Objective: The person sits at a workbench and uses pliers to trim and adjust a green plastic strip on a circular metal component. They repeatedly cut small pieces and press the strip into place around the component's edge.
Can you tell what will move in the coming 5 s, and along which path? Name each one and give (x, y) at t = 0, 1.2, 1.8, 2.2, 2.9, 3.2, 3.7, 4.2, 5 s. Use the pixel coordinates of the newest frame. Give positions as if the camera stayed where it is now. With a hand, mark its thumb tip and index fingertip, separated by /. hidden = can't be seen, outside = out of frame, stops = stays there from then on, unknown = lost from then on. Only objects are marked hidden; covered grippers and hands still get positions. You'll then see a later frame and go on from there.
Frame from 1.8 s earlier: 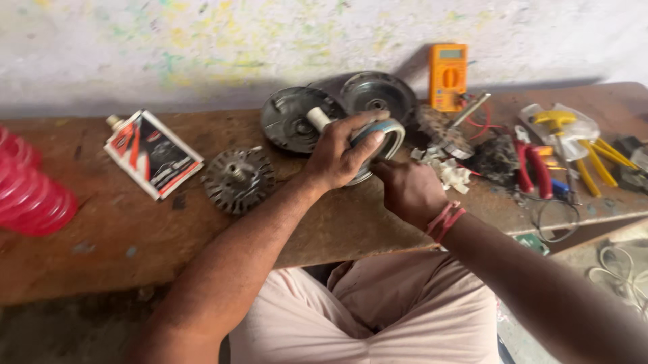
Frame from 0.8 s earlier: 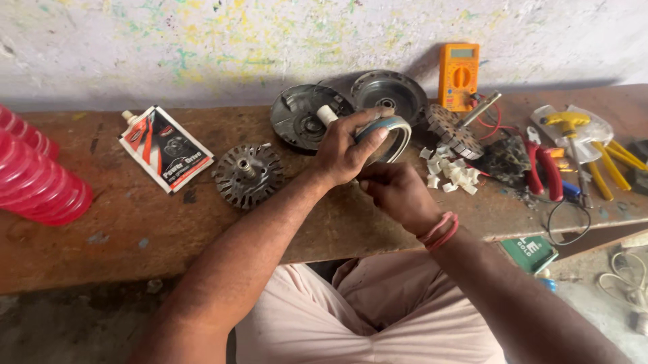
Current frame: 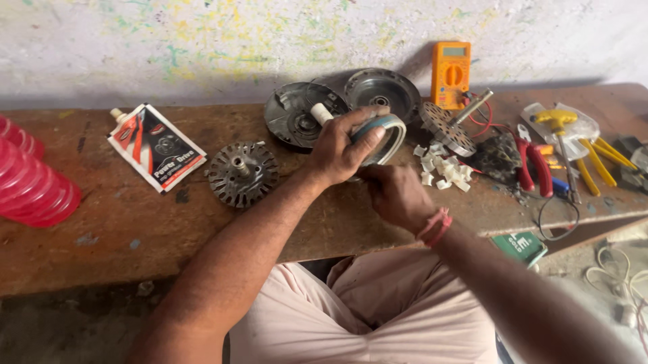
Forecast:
right hand: (372, 182)/(361, 174) (378, 178)/(367, 172) (365, 180)/(353, 169) (373, 181)/(362, 171) (369, 188)/(357, 175) (361, 190)/(350, 174) (357, 186)/(347, 174) (362, 186)/(352, 175) (357, 187)/(347, 173)

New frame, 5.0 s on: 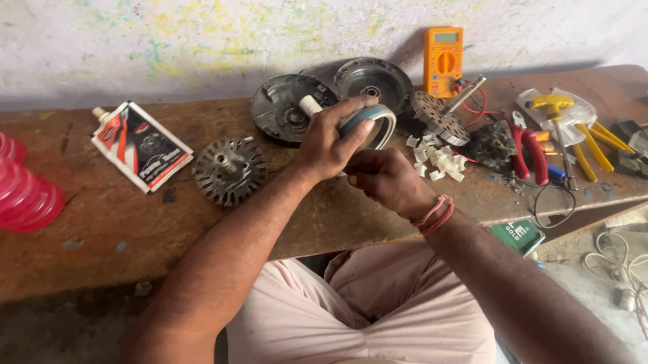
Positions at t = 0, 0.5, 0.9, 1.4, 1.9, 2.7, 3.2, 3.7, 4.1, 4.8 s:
metal rotor ring with blue-green band: (366, 136) (363, 135) (365, 137) (362, 137) (381, 136) (358, 137) (374, 144) stops
small dark strip of sandpaper: (345, 175) (345, 175) (345, 177) (343, 176) (351, 170) (364, 160) (380, 149) hidden hidden hidden
left hand: (368, 124)/(371, 101) (366, 124)/(370, 100) (367, 124)/(371, 100) (365, 125)/(369, 101) (369, 159)/(372, 116) (368, 113)/(363, 123) (397, 110)/(363, 131) (391, 114)/(379, 124) stops
right hand: (349, 180)/(339, 166) (352, 181)/(343, 169) (348, 180)/(339, 171) (350, 181)/(341, 164) (379, 174)/(370, 162) (377, 171)/(364, 155) (388, 164)/(379, 147) (389, 174)/(373, 155) (365, 180)/(352, 164) (365, 177)/(349, 166)

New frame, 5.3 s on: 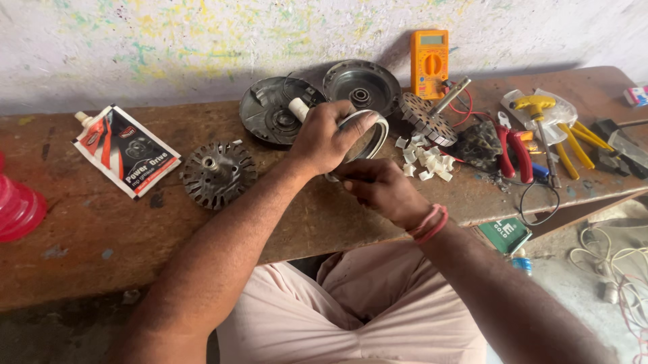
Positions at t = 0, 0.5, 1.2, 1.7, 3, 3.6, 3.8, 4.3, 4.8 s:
small dark strip of sandpaper: (338, 179) (403, 182) (385, 177) (357, 156) hidden (339, 180) hidden hidden hidden
right hand: (343, 187)/(335, 171) (415, 194)/(409, 177) (391, 173)/(397, 162) (374, 168)/(356, 156) (368, 186)/(345, 167) (351, 188)/(337, 171) (372, 184)/(346, 166) (352, 180)/(335, 169) (356, 183)/(336, 173)

